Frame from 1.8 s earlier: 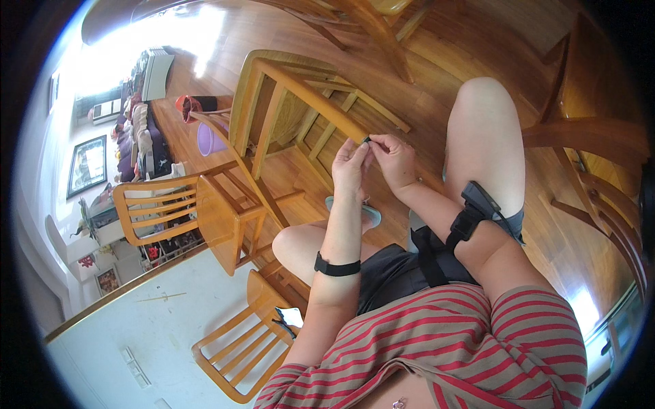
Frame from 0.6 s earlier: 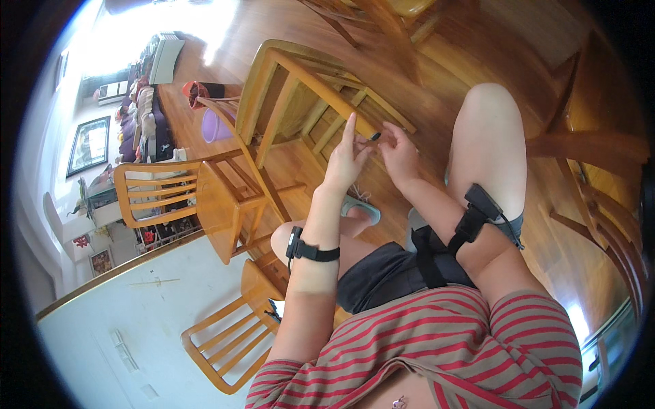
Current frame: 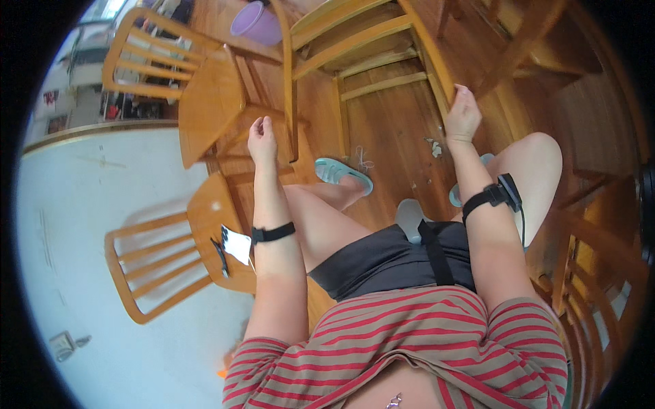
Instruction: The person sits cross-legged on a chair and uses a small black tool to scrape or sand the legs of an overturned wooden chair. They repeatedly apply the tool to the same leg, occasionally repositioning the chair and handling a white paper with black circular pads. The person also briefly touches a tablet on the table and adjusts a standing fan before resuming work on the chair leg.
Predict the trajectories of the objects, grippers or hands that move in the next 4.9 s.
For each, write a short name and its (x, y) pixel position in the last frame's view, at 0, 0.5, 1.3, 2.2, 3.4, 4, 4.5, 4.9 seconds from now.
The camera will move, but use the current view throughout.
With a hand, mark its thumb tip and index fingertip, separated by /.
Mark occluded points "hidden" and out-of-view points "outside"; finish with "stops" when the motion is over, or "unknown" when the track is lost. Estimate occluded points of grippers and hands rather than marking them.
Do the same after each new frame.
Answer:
wooden chair: (358, 49) (356, 55) (352, 43) (357, 43) (334, 32) (335, 27) (329, 36) (334, 45)
left hand: (266, 116)/(262, 118) (284, 140)/(303, 140) (273, 125)/(294, 128) (316, 142)/(308, 147) (340, 74)/(366, 77) (303, 74)/(305, 74) (273, 95)/(275, 94) (291, 120)/(292, 122)
right hand: (461, 89)/(457, 85) (444, 94)/(460, 88) (469, 76)/(473, 76) (471, 80)/(469, 89) (372, 89)/(373, 90) (463, 91)/(479, 95) (441, 97)/(444, 104) (453, 90)/(458, 95)

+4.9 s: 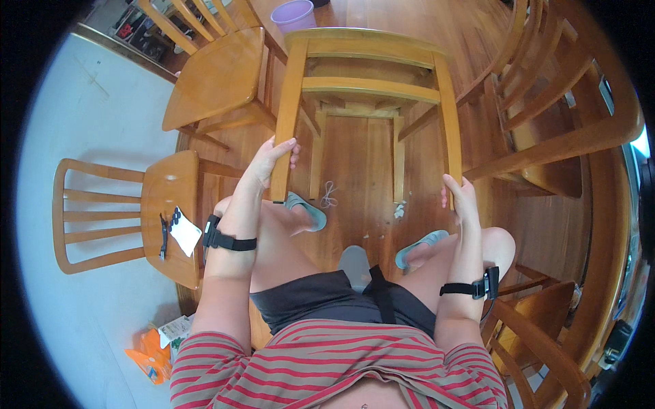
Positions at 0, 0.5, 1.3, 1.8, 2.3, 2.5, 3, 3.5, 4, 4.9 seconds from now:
wooden chair: (366, 90) (382, 97) (365, 91) (356, 89) (364, 95) (359, 96) stops
black scraper tool: (164, 236) (164, 236) (164, 236) (164, 236) (164, 236) (164, 236) (164, 236) (164, 236) (162, 227) (331, 232)
left hand: (294, 140)/(293, 141) (311, 150)/(308, 152) (301, 159)/(292, 162) (341, 133)/(352, 138) (324, 134)/(329, 146) (317, 134)/(323, 149) (237, 151)/(245, 143) (167, 238)/(157, 232) (166, 240)/(158, 238) (302, 186)/(321, 196)
right hand: (445, 175)/(446, 179) (465, 182)/(467, 184) (405, 174)/(408, 165) (341, 201)/(352, 182) (328, 210)/(338, 185) (355, 233)/(365, 212) (361, 249)/(363, 239) (375, 249)/(376, 239) (346, 248)/(343, 236) (317, 218)/(319, 226)

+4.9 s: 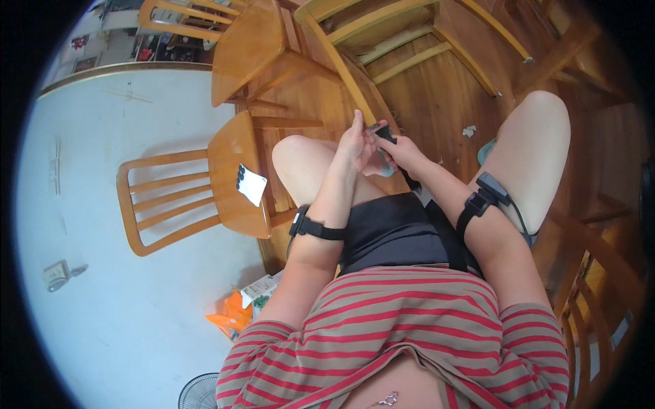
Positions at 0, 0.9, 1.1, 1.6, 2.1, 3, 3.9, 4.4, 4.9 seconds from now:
wooden chair: (389, 26) (376, 34) (373, 34) (373, 33) stops
black scraper tool: (395, 153) (379, 141) stops
left hand: (354, 110)/(378, 118) (356, 108)/(376, 124) (356, 108)/(376, 123) (355, 108)/(377, 122) (356, 109)/(376, 125) (366, 119)/(367, 124) (366, 117)/(371, 122) (365, 116)/(370, 122) (356, 119)/(362, 135)
right hand: (377, 139)/(382, 149) (369, 140)/(375, 136) (370, 142)/(376, 139) (373, 138)/(377, 136) (372, 141)/(378, 144) stops

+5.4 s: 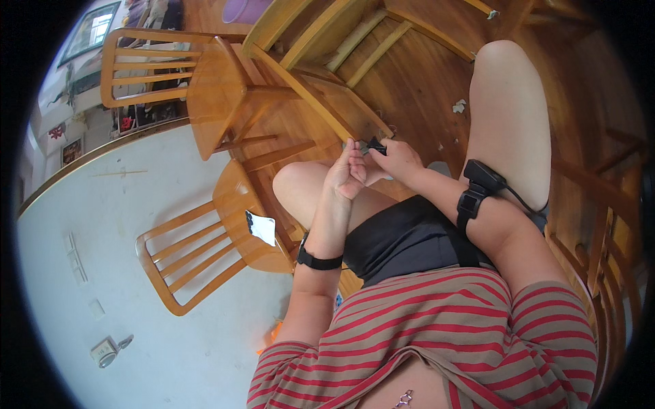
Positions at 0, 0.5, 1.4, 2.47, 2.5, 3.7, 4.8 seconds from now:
black scraper tool: (381, 148) (378, 148) (369, 151) (377, 150) (378, 150) (370, 151) (368, 154)
left hand: (345, 139)/(355, 143) (356, 150)/(359, 150) (342, 139)/(352, 141) (356, 144)/(350, 158) (356, 144)/(348, 158) (342, 136)/(350, 142) (343, 136)/(353, 139)
right hand: (372, 151)/(383, 153) (369, 153)/(374, 152) (361, 156)/(364, 155) (370, 154)/(377, 154) (371, 154)/(378, 155) (362, 154)/(367, 153) (358, 158)/(361, 159)

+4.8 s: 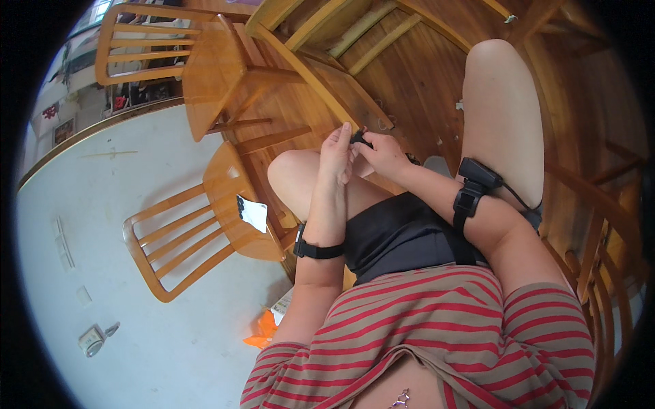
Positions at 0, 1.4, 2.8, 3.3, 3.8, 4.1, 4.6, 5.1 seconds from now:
wooden chair: (330, 29) (330, 28) (328, 32) (329, 28) (335, 31) (335, 31) (335, 71) (322, 71)
black scraper tool: (368, 143) (372, 138) (369, 139) (378, 136) (379, 137) (375, 140) (388, 157) (391, 153)
left hand: (345, 123)/(355, 127) (346, 124)/(353, 128) (344, 124)/(355, 128) (357, 129)/(361, 137) (354, 139)/(351, 145) (335, 128)/(347, 126) (350, 115)/(383, 119) (353, 113)/(391, 119)
right hand: (358, 146)/(361, 148) (365, 139)/(368, 138) (361, 142)/(367, 142) (371, 140)/(378, 140) (370, 140)/(375, 140) (369, 145)/(375, 149) (372, 132)/(372, 140) (377, 125)/(375, 135)

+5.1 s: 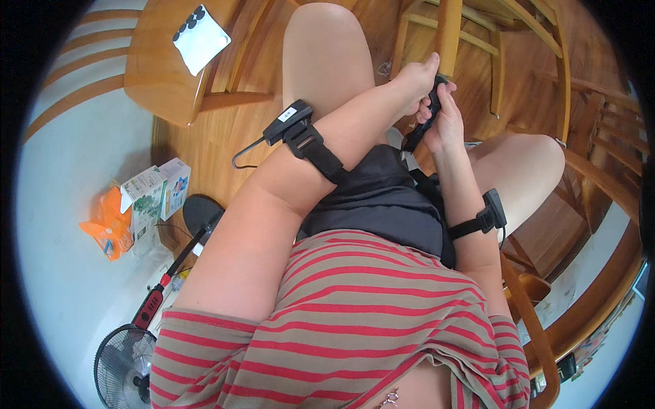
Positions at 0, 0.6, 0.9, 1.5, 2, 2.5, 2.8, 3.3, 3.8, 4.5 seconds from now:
black scraper tool: (428, 112) (430, 108) (431, 109) (431, 104) (431, 100) (433, 96) (432, 98) (430, 103) stops
left hand: (433, 54)/(451, 92) (450, 56)/(448, 79) (446, 54)/(448, 78) (447, 55)/(447, 75) (450, 48)/(444, 59) stops

